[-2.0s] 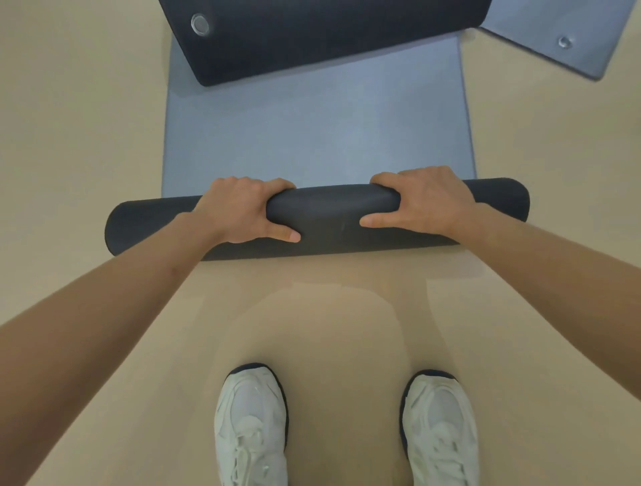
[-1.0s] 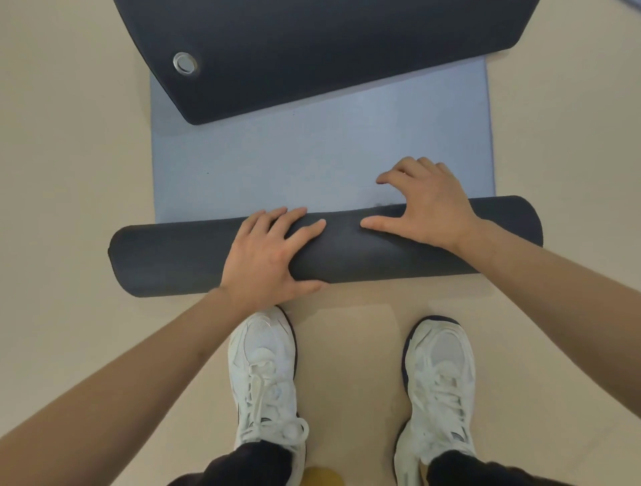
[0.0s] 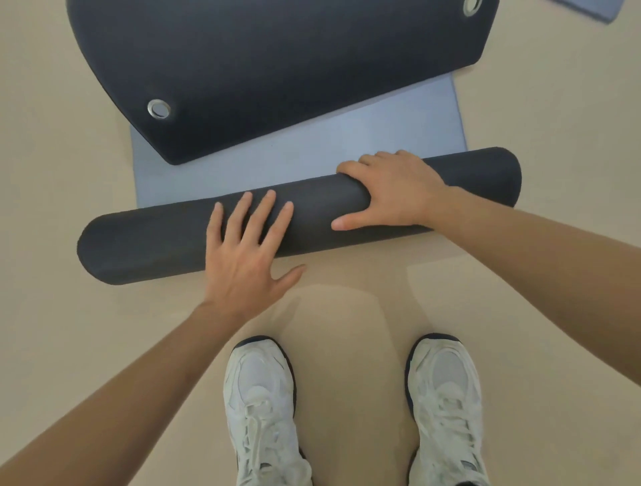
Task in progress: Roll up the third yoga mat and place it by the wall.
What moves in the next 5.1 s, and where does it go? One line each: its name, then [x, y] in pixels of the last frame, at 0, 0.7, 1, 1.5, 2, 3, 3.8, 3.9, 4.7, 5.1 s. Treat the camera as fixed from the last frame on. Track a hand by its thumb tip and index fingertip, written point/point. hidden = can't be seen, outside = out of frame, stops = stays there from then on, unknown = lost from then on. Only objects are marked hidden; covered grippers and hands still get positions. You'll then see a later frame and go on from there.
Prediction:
blue and black yoga mat with cracked surface: [302, 170] [298, 135] [297, 142] [300, 235] [293, 228] [285, 194] [280, 150] [281, 148] [267, 179] [265, 169]
left hand: [300, 261]/[284, 205] [298, 209]/[277, 138] [297, 212]/[279, 159] [297, 300]/[284, 245] [263, 182]/[228, 129] [303, 253]/[283, 176] [280, 245]/[277, 156] [279, 231]/[275, 143] [266, 266]/[276, 185] [263, 223]/[248, 161]
right hand: [332, 222]/[342, 175] [348, 203]/[356, 130] [348, 210]/[356, 148] [357, 307]/[345, 240] [351, 291]/[347, 228] [354, 289]/[352, 213] [341, 211]/[358, 149] [345, 224]/[355, 151] [321, 226]/[328, 166] [317, 241]/[329, 166]

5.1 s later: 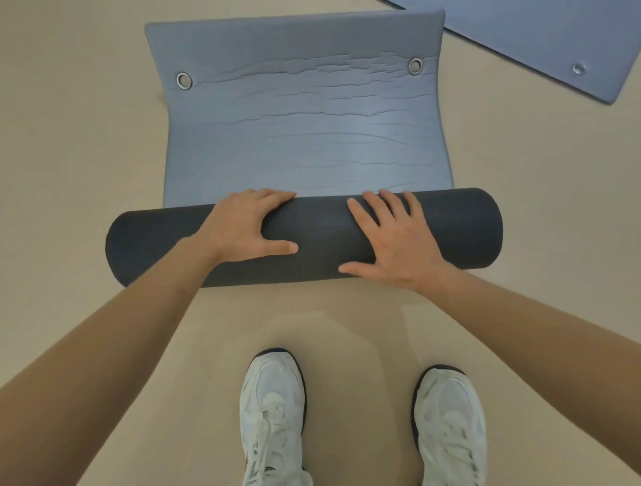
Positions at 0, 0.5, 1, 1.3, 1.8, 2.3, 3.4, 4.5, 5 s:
blue and black yoga mat with cracked surface: [306, 200] [307, 175] [309, 167] [308, 194] [295, 253] [290, 224] [292, 180] [289, 285] [285, 259]
left hand: [300, 245]/[291, 192] [323, 251]/[307, 173] [323, 228]/[310, 167] [320, 256]/[309, 196] [318, 323]/[322, 250] [334, 255]/[320, 202] [324, 224]/[304, 150] [316, 324]/[313, 247] [345, 293]/[334, 229]
right hand: [343, 265]/[358, 203] [342, 202]/[356, 162] [373, 233]/[379, 158] [372, 257]/[376, 187] [367, 292]/[360, 239] [353, 263]/[366, 213] [354, 193]/[370, 148] [360, 313]/[357, 253] [369, 246]/[379, 205]

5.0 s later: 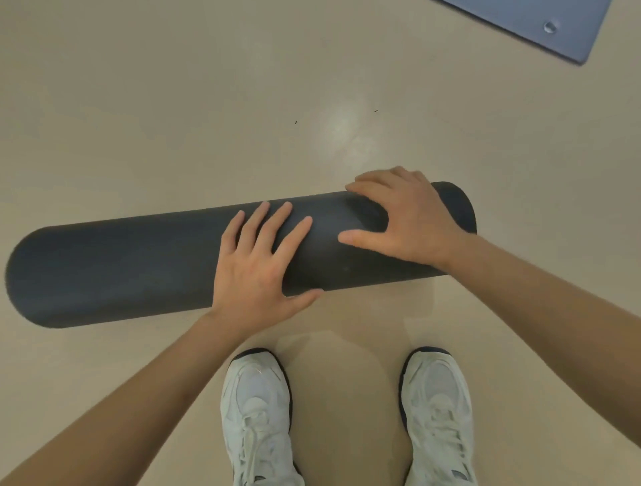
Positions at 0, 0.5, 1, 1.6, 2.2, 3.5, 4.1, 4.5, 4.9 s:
blue and black yoga mat with cracked surface: [250, 256] [242, 226] [244, 195] [249, 190] [266, 181] outside outside outside outside
left hand: [319, 287]/[302, 218] [332, 252]/[331, 216] [348, 220]/[347, 150] [354, 207]/[339, 124] [392, 227]/[379, 154] unknown
right hand: [341, 234]/[349, 188] [381, 238]/[394, 179] [434, 214]/[465, 165] [424, 193]/[431, 165] [410, 217]/[435, 170] unknown

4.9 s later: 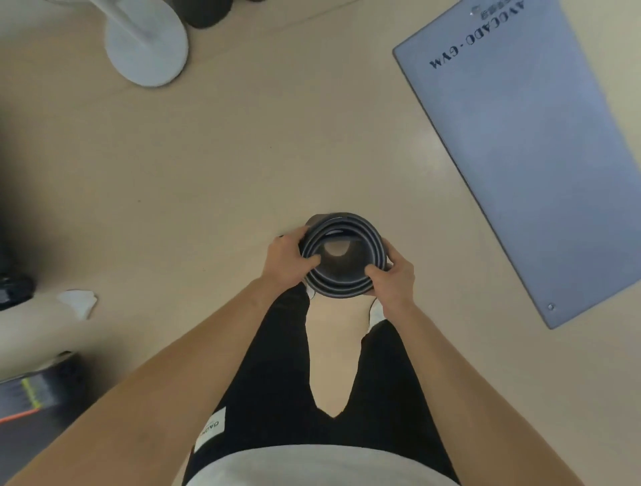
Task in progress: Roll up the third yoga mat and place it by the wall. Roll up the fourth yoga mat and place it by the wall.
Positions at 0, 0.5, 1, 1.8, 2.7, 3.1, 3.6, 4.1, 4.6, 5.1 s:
blue and black yoga mat with cracked surface: [342, 253] [332, 187] [353, 96] outside outside outside stops
blue and black Avocado Gym yoga mat: [531, 150] [531, 150] [531, 150] [531, 150] [531, 150] [531, 150] [531, 150] [531, 150] [470, 98] [488, 71]
left hand: [319, 258]/[316, 230] [296, 117]/[285, 87] outside outside outside outside outside [411, 39]/[410, 41] [416, 56]/[409, 45] [437, 37]/[433, 37]
right hand: [367, 274]/[373, 239] [363, 131]/[374, 74] outside outside outside outside outside [432, 77]/[433, 81] [410, 95]/[428, 95] [415, 57]/[430, 61]

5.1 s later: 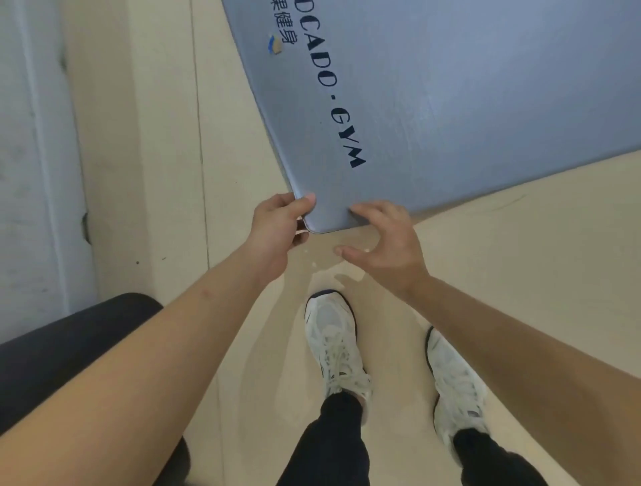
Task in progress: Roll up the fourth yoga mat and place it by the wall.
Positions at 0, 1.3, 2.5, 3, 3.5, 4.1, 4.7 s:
blue and black Avocado Gym yoga mat: [441, 95] hidden outside outside outside outside outside
left hand: [314, 197]/[310, 200] outside [566, 388]/[585, 384] [523, 403]/[537, 355] [519, 400]/[517, 364] [531, 375]/[552, 345] [553, 348]/[575, 303]
right hand: [336, 251]/[350, 212] outside outside [606, 418]/[615, 388] [578, 433]/[588, 398] [596, 359]/[614, 359] [595, 374]/[634, 342]

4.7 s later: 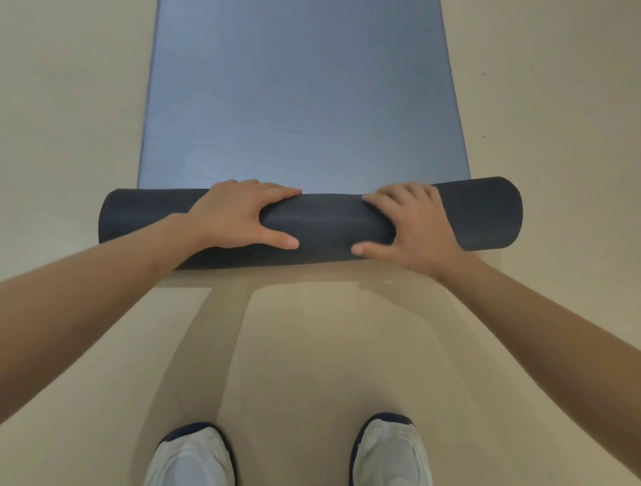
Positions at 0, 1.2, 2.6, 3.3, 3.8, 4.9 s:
blue and black Avocado Gym yoga mat: [306, 140] [314, 131] [313, 152] [318, 123] [315, 136] [301, 170]
left hand: [298, 241]/[300, 190] [289, 247]/[276, 204] [301, 292]/[293, 217] [311, 227]/[304, 176] [300, 228]/[284, 202] [303, 263]/[301, 200]
right hand: [354, 243]/[370, 196] [358, 238]/[368, 213] [363, 275]/[370, 214] [332, 246]/[355, 173] [346, 232]/[358, 185] [357, 251]/[374, 208]

